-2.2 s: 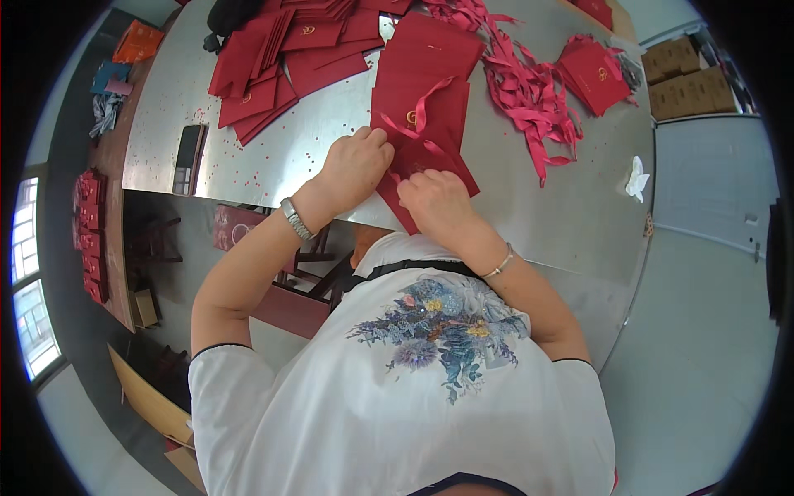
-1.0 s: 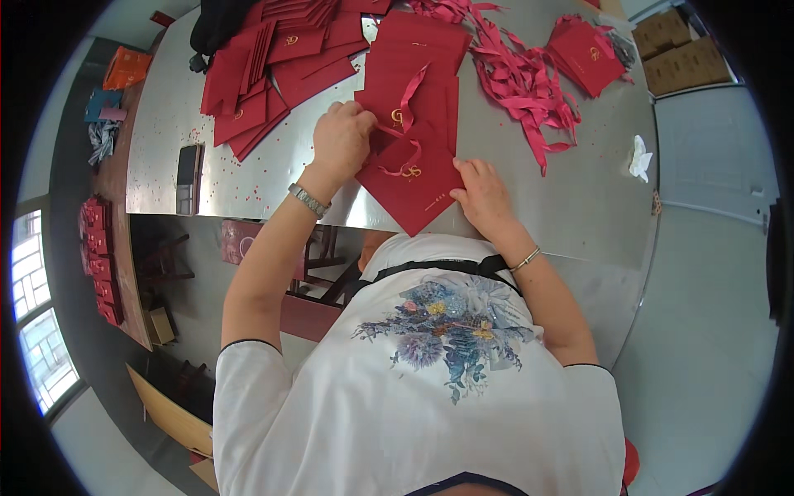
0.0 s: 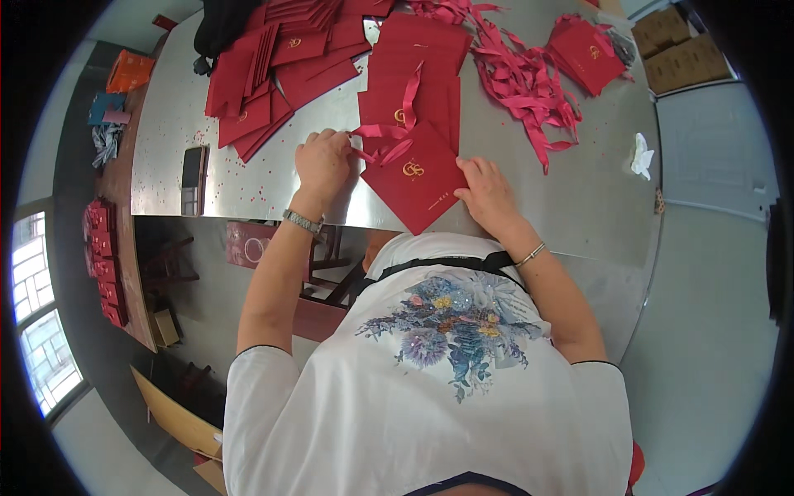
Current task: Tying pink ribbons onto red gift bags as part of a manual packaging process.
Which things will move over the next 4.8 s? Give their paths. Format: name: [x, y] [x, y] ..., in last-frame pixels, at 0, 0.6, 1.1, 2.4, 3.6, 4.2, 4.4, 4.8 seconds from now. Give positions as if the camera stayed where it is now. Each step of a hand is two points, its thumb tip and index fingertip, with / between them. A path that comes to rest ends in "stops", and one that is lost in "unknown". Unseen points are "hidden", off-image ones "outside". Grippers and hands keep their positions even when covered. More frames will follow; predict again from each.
red gift bag with gold logo: [416, 177] [430, 175] [586, 51] stops
red gift bag with gold logo: [404, 117] [404, 117] [404, 117] [467, 183] [439, 190] [443, 190] [444, 191] [447, 197]
pink satin ribbon: [391, 151] [406, 154] [611, 36] hidden hidden hidden hidden hidden
pink satin ribbon: hidden hidden hidden [508, 148] [493, 129] [491, 135] [491, 134] [493, 128]
left hand: [346, 148]/[345, 149] [330, 153]/[326, 143] [346, 168]/[343, 155] [454, 161]/[455, 142] [438, 159]/[442, 150] [440, 162]/[443, 151] [441, 161]/[442, 149] [451, 164]/[455, 152]
right hand: [461, 193]/[461, 162] [480, 171]/[481, 166] [610, 87]/[608, 85] [489, 174]/[491, 170] [464, 156]/[466, 150] [457, 159]/[461, 155] [458, 156]/[461, 153] [462, 154]/[461, 142]

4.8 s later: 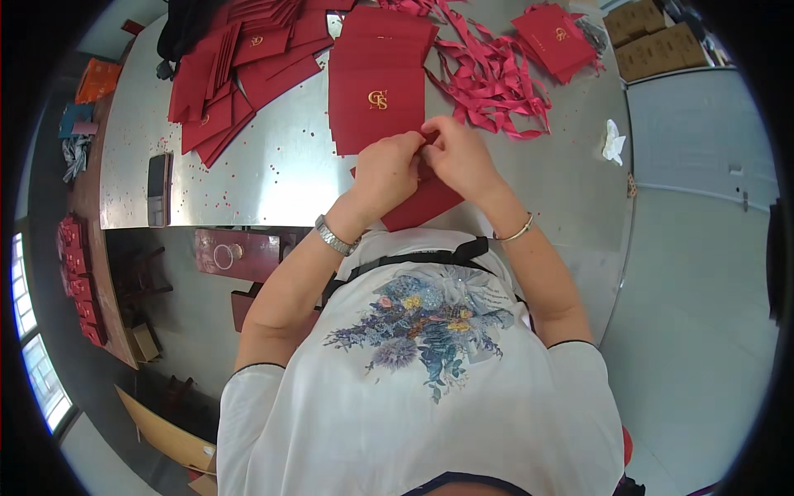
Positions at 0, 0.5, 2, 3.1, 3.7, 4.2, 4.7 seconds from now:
red gift bag with gold logo: [413, 191] [410, 186] [401, 177] [407, 181] stops
pink satin ribbon: [458, 118] [456, 120] [443, 159] [438, 149] stops
left hand: [415, 157]/[419, 145] [407, 141]/[410, 138] [365, 169]/[356, 158] [371, 174]/[374, 164] [376, 175]/[378, 161] [372, 170]/[374, 163] [377, 167]/[386, 161]
right hand: [426, 145]/[425, 134] [419, 155]/[419, 140] [472, 185]/[470, 155] [387, 178]/[391, 171] [389, 170]/[392, 167] stops

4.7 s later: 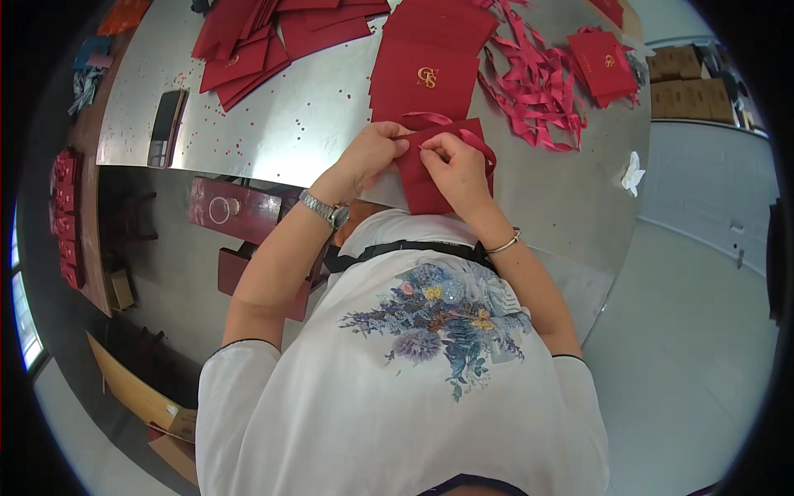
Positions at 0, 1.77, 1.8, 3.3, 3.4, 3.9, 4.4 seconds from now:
pink satin ribbon: [479, 145] [478, 145] [478, 145] [488, 152] [489, 153] [481, 144] [445, 116]
left hand: [407, 144]/[417, 140] [408, 150]/[417, 145] [408, 150]/[417, 145] [412, 139]/[413, 135] [415, 134]/[419, 130] [403, 131]/[410, 127] [412, 98]/[433, 84]

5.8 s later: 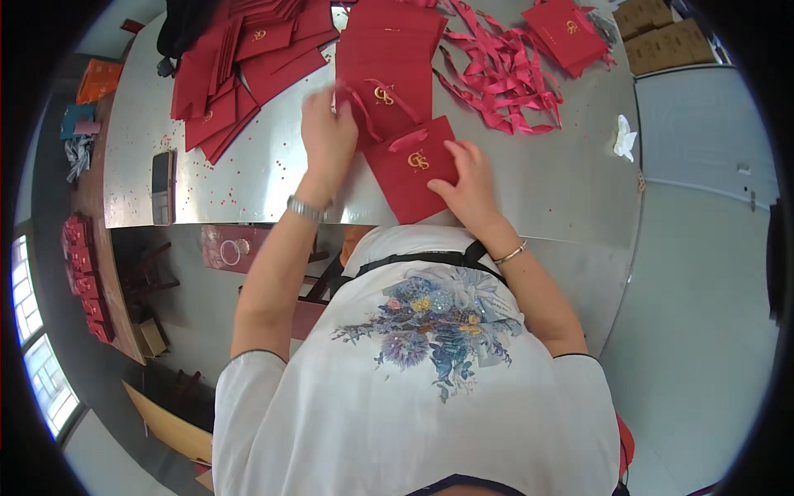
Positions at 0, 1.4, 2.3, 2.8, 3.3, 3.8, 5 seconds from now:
pink satin ribbon: [395, 109] [388, 87] [403, 102] [410, 109] [404, 102] [382, 110] [391, 104]
pink satin ribbon: hidden hidden [492, 134] [484, 128] [425, 145] [410, 142] [425, 148]
left hand: [347, 107]/[344, 90] [391, 137]/[383, 127] [405, 140]/[408, 130] [412, 144]/[414, 134] [403, 135]/[405, 131] [327, 112]/[328, 110] [367, 167]/[364, 150]
right hand: [435, 181]/[452, 142] [445, 101]/[447, 98] [425, 138]/[428, 136] [420, 138]/[424, 138] [418, 158]/[430, 135] [418, 164]/[426, 150] [494, 202]/[488, 184]

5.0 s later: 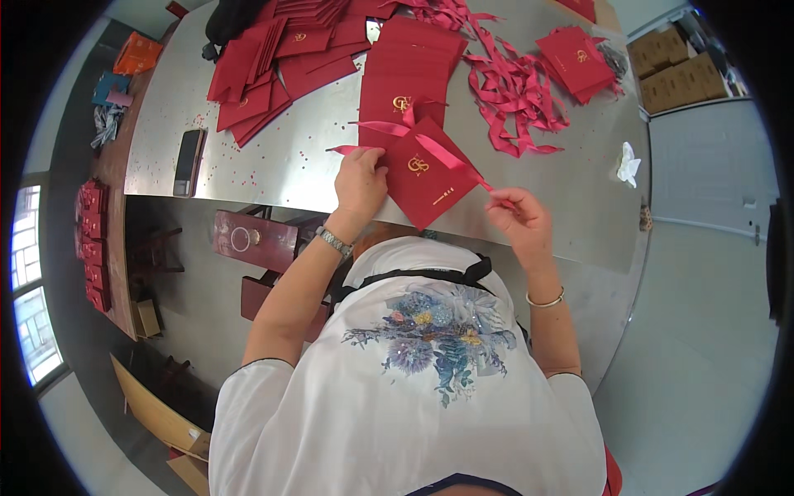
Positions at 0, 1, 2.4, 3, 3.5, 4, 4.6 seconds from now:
pink satin ribbon: [411, 114] [447, 120] [446, 119] [443, 118] [436, 118] [424, 118] [421, 118]
left hand: [382, 169]/[382, 153] [393, 162]/[400, 152] [392, 157]/[400, 149] [393, 159]/[399, 151] [390, 154]/[400, 152] [382, 162]/[390, 163] [379, 158]/[382, 156]
right hand: [495, 206]/[491, 189] [410, 168]/[414, 168] [408, 162]/[413, 166] [406, 160]/[410, 165] [402, 161]/[408, 163] [392, 174]/[404, 171] [429, 195]/[454, 150]

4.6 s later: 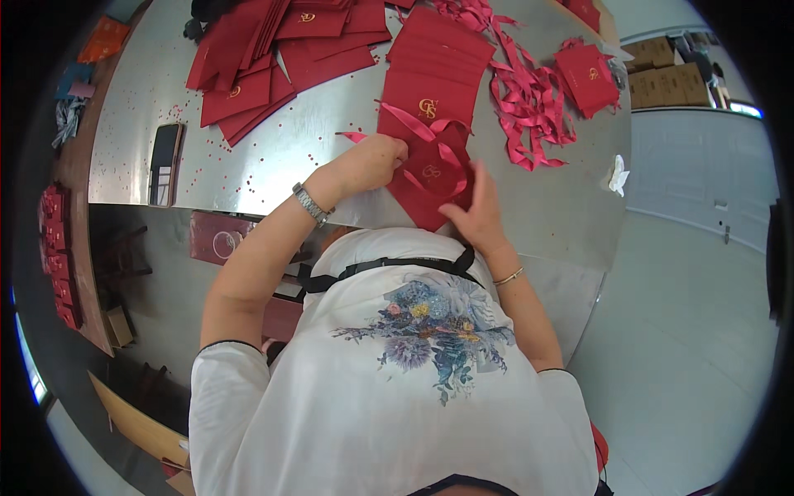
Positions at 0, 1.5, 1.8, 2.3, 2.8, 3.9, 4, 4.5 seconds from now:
red gift bag with gold logo: [432, 177] [425, 174] [425, 176] [425, 176] [425, 174] [592, 92] stops
red gift bag with gold logo: [426, 112] [426, 112] [426, 112] [426, 112] [426, 112] [426, 112] [425, 115] [421, 144]
pink satin ribbon: [448, 156] [431, 151] [412, 148] [409, 151] [410, 147] hidden hidden hidden
pink satin ribbon: hidden hidden hidden hidden hidden [504, 127] [499, 134] [495, 153]
left hand: [395, 164]/[398, 162] [392, 123]/[394, 116] [373, 102]/[372, 94] [371, 156]/[372, 150] [386, 175]/[373, 167] [381, 131]/[369, 109] [383, 135]/[373, 115] [381, 154]/[371, 118]
right hand: [445, 205]/[475, 161] [438, 210]/[445, 166] [438, 211]/[443, 166] [440, 210]/[445, 167] [438, 211]/[452, 165] [512, 138]/[523, 130] [500, 148]/[510, 140] [496, 161]/[502, 155]

